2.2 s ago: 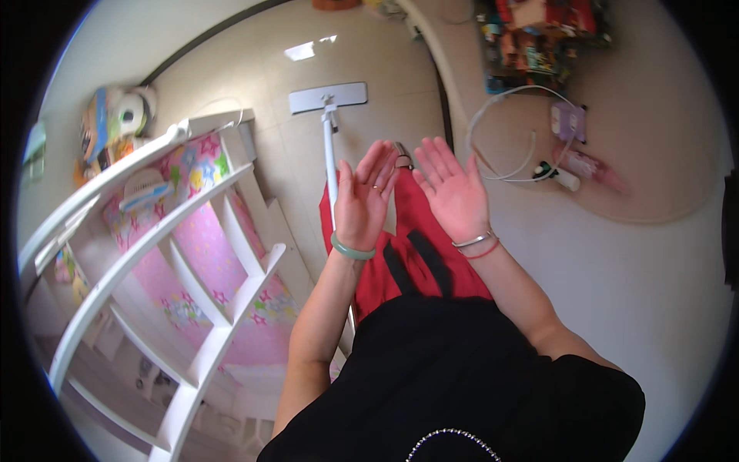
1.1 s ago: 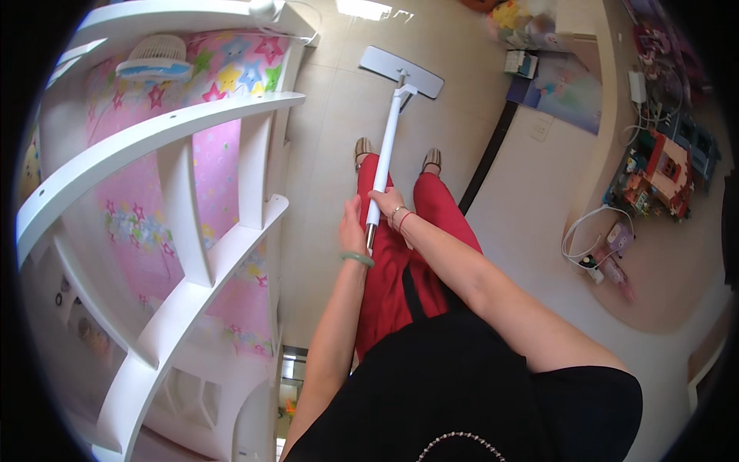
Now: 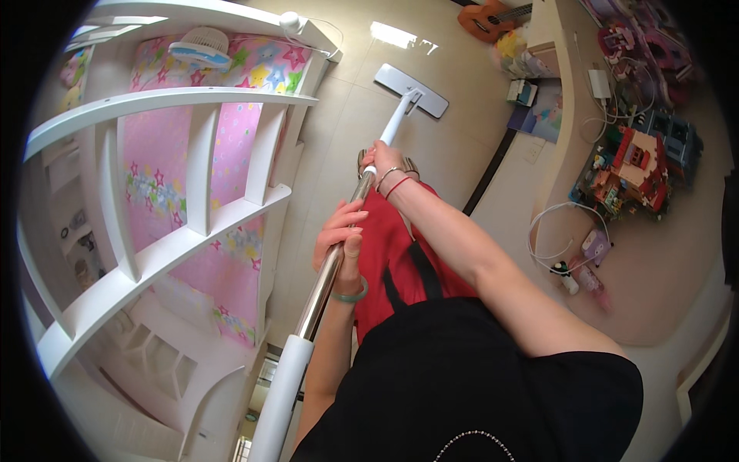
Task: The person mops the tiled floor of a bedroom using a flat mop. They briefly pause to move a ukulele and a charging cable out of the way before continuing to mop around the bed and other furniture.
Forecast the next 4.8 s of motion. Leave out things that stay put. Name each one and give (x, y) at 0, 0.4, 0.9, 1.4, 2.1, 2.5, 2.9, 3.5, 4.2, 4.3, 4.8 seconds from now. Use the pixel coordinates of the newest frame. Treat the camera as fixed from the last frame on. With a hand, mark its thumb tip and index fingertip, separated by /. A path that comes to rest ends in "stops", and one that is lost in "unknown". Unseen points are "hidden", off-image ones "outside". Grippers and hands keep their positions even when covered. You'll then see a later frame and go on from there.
white flat mop with metal pole: (367, 177) (331, 135) (233, 275) (239, 326) (245, 184) (192, 324) (250, 332) (258, 201) (278, 340) (282, 335) (274, 224)
left hand: (356, 235)/(356, 230) (359, 220)/(359, 220) (297, 236)/(304, 252) (282, 345)/(286, 353) (309, 185)/(306, 204) (260, 314)/(265, 325) (257, 374)/(270, 382) (314, 203)/(314, 219) (279, 367)/(284, 375) (276, 372)/(283, 380) (289, 272)/(303, 286)
right hand: (374, 143)/(374, 149) (384, 96)/(379, 102) (336, 152)/(347, 152) (315, 251)/(319, 251) (339, 114)/(351, 115) (298, 220)/(299, 221) (303, 297)/(304, 294) (360, 134)/(361, 129) (312, 276)/(318, 272) (313, 285)/(317, 280) (347, 178)/(349, 176)

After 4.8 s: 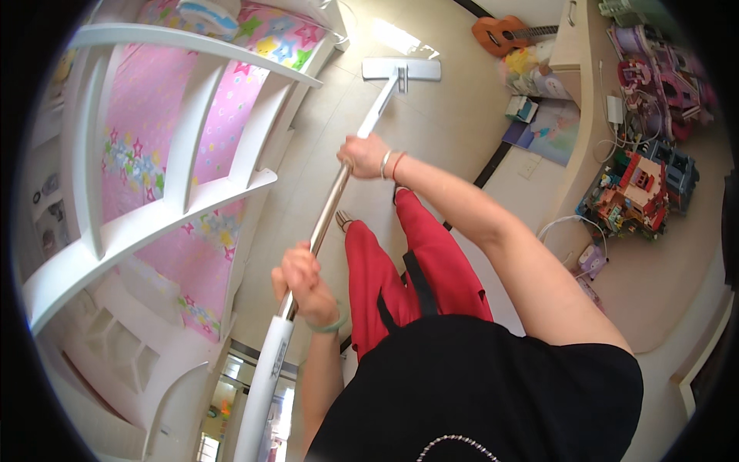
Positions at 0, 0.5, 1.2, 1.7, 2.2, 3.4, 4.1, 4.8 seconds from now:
white flat mop with metal pole: (344, 173) (382, 103) (316, 244) (331, 232) (436, 151) (312, 301) (433, 239) (381, 310)
left hand: (288, 262)/(303, 281) (340, 181)/(347, 206) (276, 340)/(281, 352) (287, 322)/(293, 334) (414, 208)/(412, 230) (282, 381)/(278, 391) (410, 309)/(401, 322) (357, 377)/(343, 385)
right hand: (348, 166)/(350, 165) (375, 109)/(377, 109) (314, 226)/(317, 227) (340, 218)/(339, 216) (424, 140)/(426, 141) (305, 271)/(312, 273) (420, 211)/(425, 215) (371, 270)/(376, 277)

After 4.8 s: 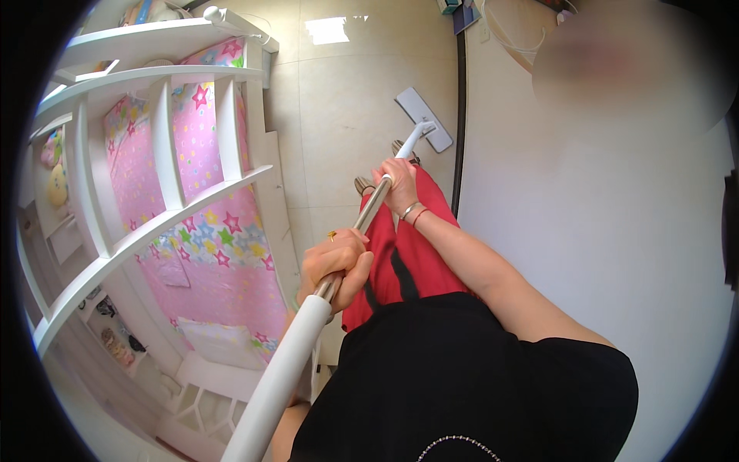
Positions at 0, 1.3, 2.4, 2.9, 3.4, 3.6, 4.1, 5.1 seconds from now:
white flat mop with metal pole: (385, 186) (344, 131) (301, 193) (290, 159) (316, 324) (321, 338) (298, 230) (321, 344)
left hand: (364, 253)/(348, 273) (341, 193)/(339, 211) (291, 268)/(301, 280) (286, 220)/(293, 239) (312, 394)/(320, 405) (320, 404)/(327, 413) (301, 307)/(308, 314) (317, 411)/(327, 417)
right hand: (373, 173)/(383, 178) (341, 129)/(352, 121) (316, 182)/(315, 180) (301, 145)/(303, 143) (329, 305)/(326, 304) (338, 320)/(335, 319) (313, 214)/(312, 212) (335, 327)/(332, 324)

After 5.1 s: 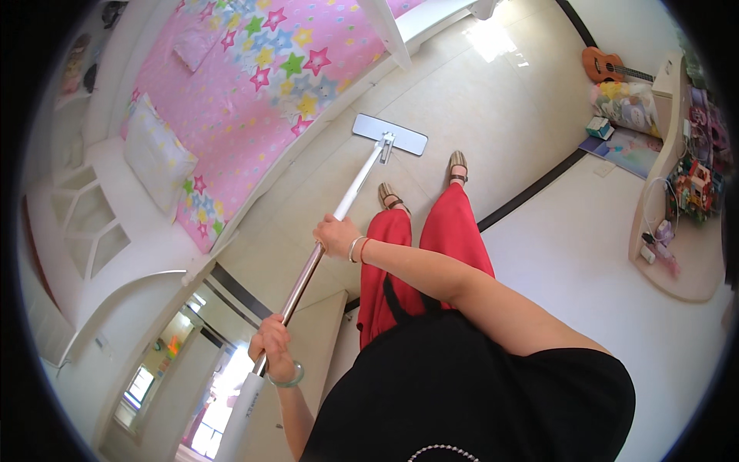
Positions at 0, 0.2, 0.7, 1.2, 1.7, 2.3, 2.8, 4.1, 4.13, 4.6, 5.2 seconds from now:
white flat mop with metal pole: (318, 252) (334, 233) (511, 108) (453, 176) (352, 241) (542, 155) (528, 183) (483, 221) (494, 218) (535, 183) (360, 239)
left hand: (269, 334)/(272, 350) (285, 322)/(285, 336) (507, 138)/(505, 148) (424, 235)/(416, 249) (304, 329)/(297, 339) (541, 192)/(535, 204) (519, 211)/(510, 225) (475, 303)/(460, 313) (487, 294)/(475, 304) (534, 224)/(524, 232) (316, 322)/(305, 335)
right hand: (325, 244)/(324, 240) (341, 230)/(339, 226) (495, 105)/(498, 107) (440, 163)/(443, 163) (345, 235)/(348, 230) (516, 143)/(518, 145) (508, 168)/(510, 173) (455, 207)/(459, 207) (466, 202)/(469, 204) (518, 167)/(518, 168) (348, 222)/(353, 222)

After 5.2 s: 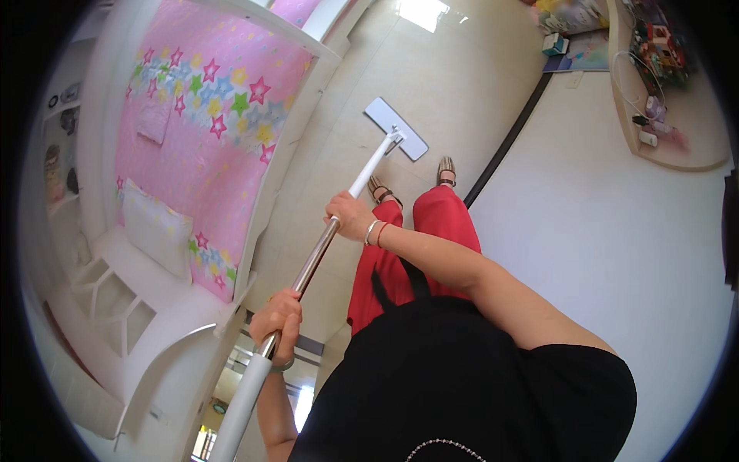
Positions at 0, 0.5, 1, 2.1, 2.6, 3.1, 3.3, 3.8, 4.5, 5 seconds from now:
white flat mop with metal pole: (331, 228) (400, 173) (510, 93) (385, 201) (526, 73) (493, 75) (438, 106) (343, 241) (478, 98) outside
left hand: (295, 314)/(290, 330) (370, 250)/(363, 267) (520, 121)/(511, 133) (361, 291)/(351, 308) (543, 96)/(536, 104) (507, 106)/(507, 119) (440, 157)/(440, 177) (327, 330)/(322, 344) (496, 144)/(478, 150) outside/(534, 0)
right hand: (327, 220)/(333, 218) (393, 177)/(393, 176) (493, 90)/(494, 93) (379, 199)/(380, 199) (503, 71)/(507, 74) (464, 77)/(466, 78) (411, 109)/(412, 109) (340, 229)/(340, 227) (454, 86)/(460, 93) (484, 9)/(488, 12)

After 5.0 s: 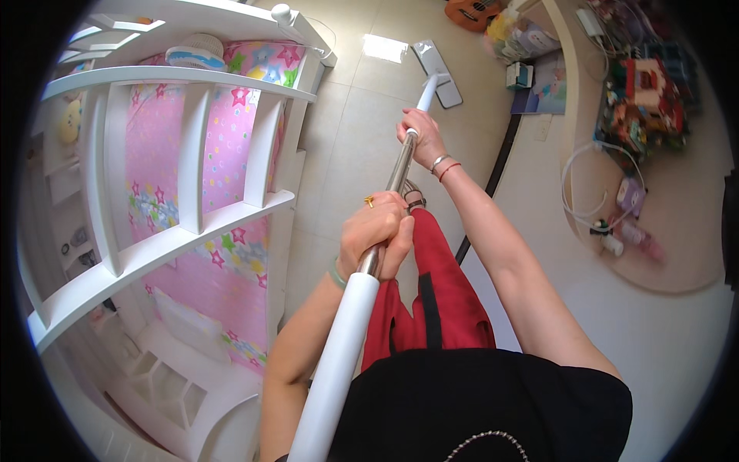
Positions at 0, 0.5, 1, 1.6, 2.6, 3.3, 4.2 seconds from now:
white flat mop with metal pole: (410, 141) (357, 105) (319, 281) (329, 252) (314, 262) (312, 248) (312, 300)
left hand: (405, 218)/(389, 241) (340, 166)/(337, 187) (301, 366)/(304, 377) (314, 339)/(316, 351) (295, 350)/(299, 361) (292, 339)/(297, 350) (297, 382)/(302, 392)
right hand: (399, 130)/(404, 132) (357, 103)/(359, 104) (329, 259)/(328, 259) (340, 231)/(340, 231) (324, 245)/(322, 244) (325, 228)/(325, 228) (324, 281)/(322, 281)

